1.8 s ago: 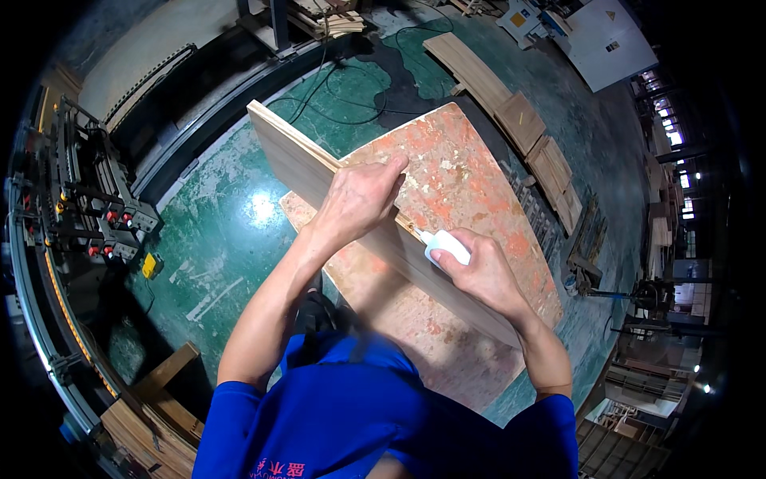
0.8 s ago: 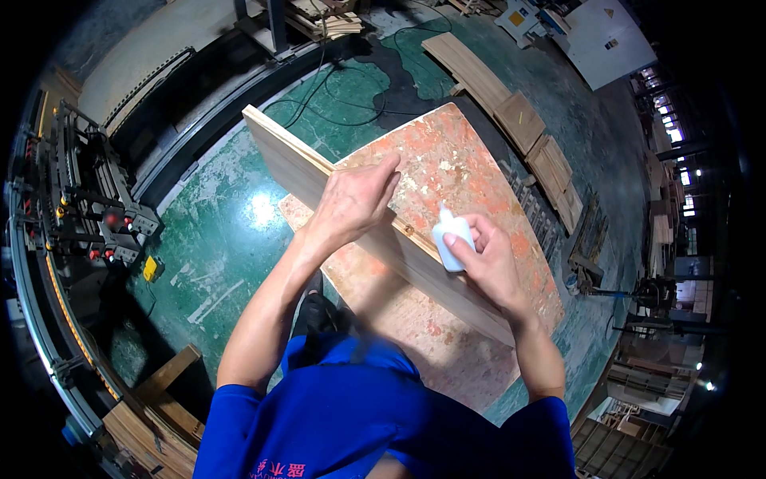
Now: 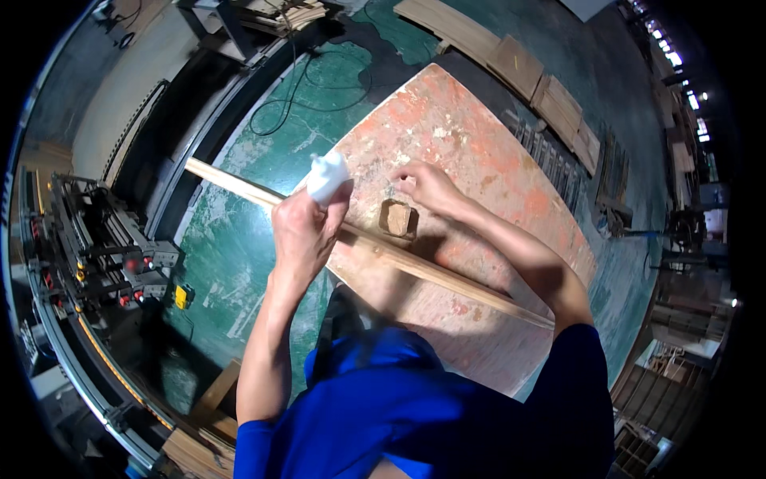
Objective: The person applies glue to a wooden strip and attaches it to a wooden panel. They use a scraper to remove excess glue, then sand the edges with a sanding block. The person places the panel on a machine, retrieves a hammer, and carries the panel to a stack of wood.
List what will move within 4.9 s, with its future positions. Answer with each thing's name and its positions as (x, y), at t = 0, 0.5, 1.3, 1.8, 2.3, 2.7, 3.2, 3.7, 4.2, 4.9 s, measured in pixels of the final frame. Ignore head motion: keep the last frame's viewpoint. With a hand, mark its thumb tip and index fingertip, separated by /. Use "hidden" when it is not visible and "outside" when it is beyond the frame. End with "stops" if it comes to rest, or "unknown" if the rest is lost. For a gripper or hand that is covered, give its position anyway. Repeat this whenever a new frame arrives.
white glue bottle: (327, 178) (328, 187) (350, 162) (356, 159) stops
left hand: (344, 194)/(333, 191) (345, 189)/(337, 179) (354, 178)/(348, 167) (362, 172)/(349, 169) (359, 178)/(350, 149) stops
right hand: (400, 184)/(393, 177) (398, 219)/(398, 213) (427, 195)/(427, 193) (396, 238)/(394, 231) (394, 242)/(392, 231) (397, 239)/(392, 229) (394, 239)/(390, 226) (401, 257)/(393, 239) (394, 257)/(393, 237) (393, 264)/(386, 233)

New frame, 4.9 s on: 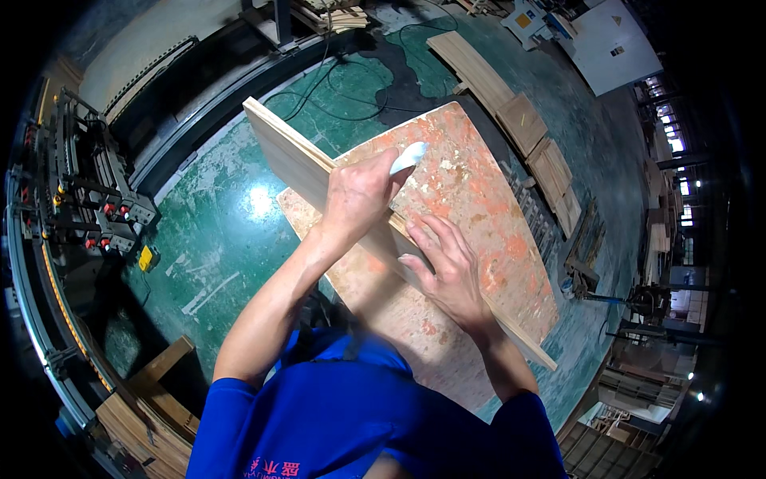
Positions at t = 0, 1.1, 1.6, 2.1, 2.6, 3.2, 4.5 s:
white glue bottle: (407, 159) (410, 158) (406, 159) (408, 159) (420, 176) (443, 260) (442, 260)
left hand: (399, 177)/(400, 152) (405, 175)/(406, 148) (401, 175)/(400, 155) (402, 175)/(401, 158) (403, 196)/(403, 178) (396, 183)/(391, 177) (395, 183)/(388, 179)
right hand: (410, 258)/(414, 228) (419, 256)/(426, 222) (416, 266)/(421, 235) (413, 264)/(414, 231) (412, 185)/(415, 162) (439, 257)/(437, 252) (439, 257)/(437, 253)

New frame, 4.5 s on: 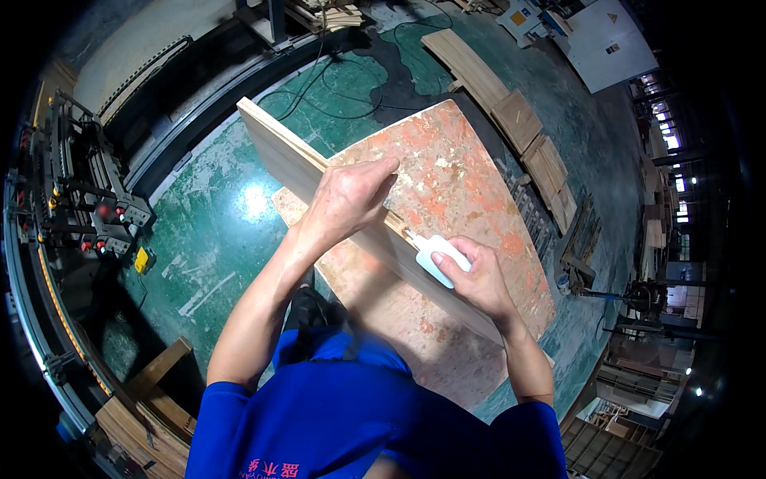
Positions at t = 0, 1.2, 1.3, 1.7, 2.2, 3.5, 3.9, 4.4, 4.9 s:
light wooden panel: (381, 239) (381, 240) (380, 239) (379, 240) (358, 249) (367, 239) (354, 249) (363, 237) (402, 225)
white glue bottle: (442, 259) (471, 240) (471, 238) (469, 234) (440, 214) (419, 216) (394, 223) (446, 213) (597, 259)
small brown sawdust container: hidden (396, 224) (396, 224) (396, 224) (396, 224) (396, 224) (395, 230) (440, 220) (573, 271)
left hand: (392, 182)/(385, 177) (385, 184)/(381, 180) (384, 184)/(380, 180) (384, 185)/(379, 182) (370, 200)/(371, 191) (392, 183)/(389, 176) (375, 195)/(377, 186) (387, 188)/(384, 177) (347, 114)/(348, 91)
right hand: (437, 255)/(435, 251) (460, 246)/(457, 232) (460, 245)/(458, 230) (456, 244)/(451, 230) (429, 226)/(429, 217) (470, 255)/(466, 247) (410, 244)/(401, 231) (456, 224)/(450, 221) (572, 323)/(578, 319)

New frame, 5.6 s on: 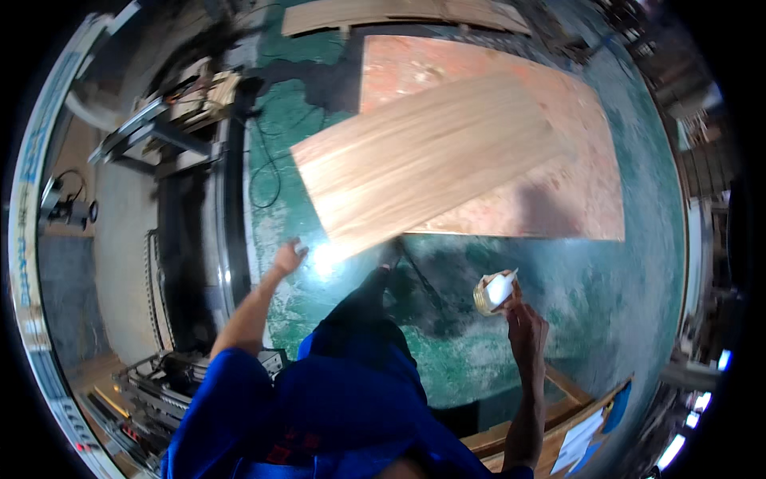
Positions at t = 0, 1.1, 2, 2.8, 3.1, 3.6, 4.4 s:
left hand: (307, 250)/(298, 239) (268, 392)/(267, 393) (318, 365)/(321, 365) (436, 377)/(436, 371) (473, 412)/(471, 402) (502, 418)/(493, 421) (497, 391)/(491, 395)

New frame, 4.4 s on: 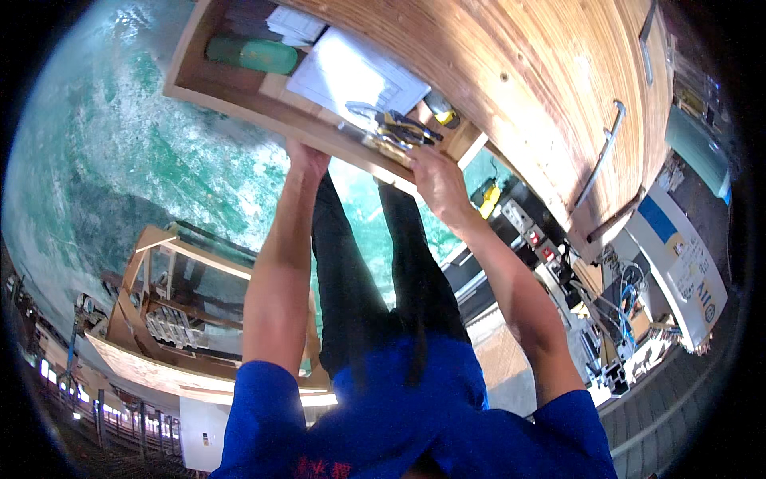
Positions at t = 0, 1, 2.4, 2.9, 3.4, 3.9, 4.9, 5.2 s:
light wooden panel: (203, 386) (203, 386) (203, 386) (273, 388) (275, 367) (289, 391) (304, 411) (305, 412)
scraper with yellowish handle: (390, 147) (463, 228) (189, 394) (237, 413) (253, 418) (288, 420) (296, 417) (297, 416)
left hand: (293, 117)/(312, 107) (305, 120)/(322, 110) (325, 378)/(331, 369) (343, 397)/(354, 386) (360, 384)/(371, 372) (362, 390)/(363, 388) (307, 405)/(309, 407) (305, 406)/(308, 409)
right hand: (416, 164)/(414, 159) (479, 245)/(474, 257) (205, 398)/(202, 390) (243, 415)/(236, 412) (257, 421)/(251, 417) (289, 424)/(285, 421) (293, 421)/(293, 417) (294, 420)/(294, 417)

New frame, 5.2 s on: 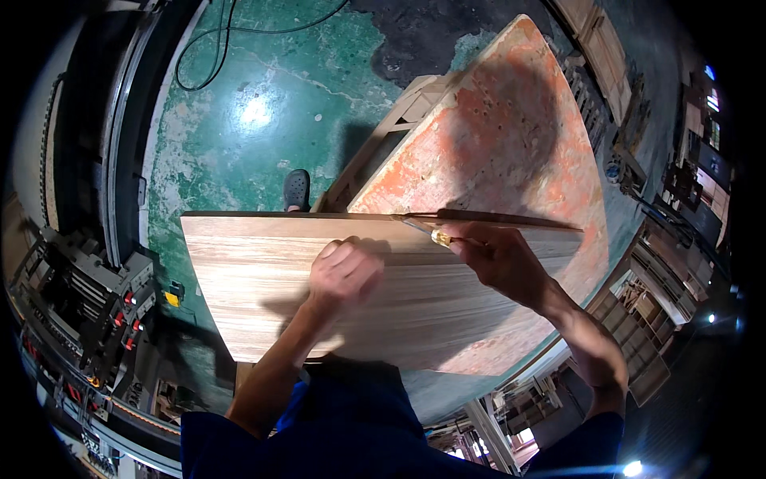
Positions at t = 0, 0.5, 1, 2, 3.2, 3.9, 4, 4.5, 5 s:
light wooden panel: (385, 290) (387, 291) (387, 288) (388, 288) (387, 289) (386, 289) (386, 289) (393, 296) (424, 318)
scraper with yellowish handle: (436, 236) (432, 236) (436, 236) (435, 235) (428, 226) (431, 234) (429, 234) (444, 228) (464, 404)
left hand: (378, 264)/(375, 267) (380, 267)/(377, 269) (371, 268)/(372, 269) (373, 265)/(374, 269) (377, 266)/(374, 269) (378, 267)/(377, 268) (378, 268)/(378, 269) (345, 245)/(334, 231) (298, 291)/(267, 219)
right hand: (458, 246)/(449, 233) (452, 247)/(445, 233) (458, 248)/(450, 232) (455, 244)/(447, 231) (444, 234)/(438, 224) (452, 243)/(445, 229) (447, 244)/(441, 229) (467, 245)/(467, 233) (459, 420)/(451, 409)

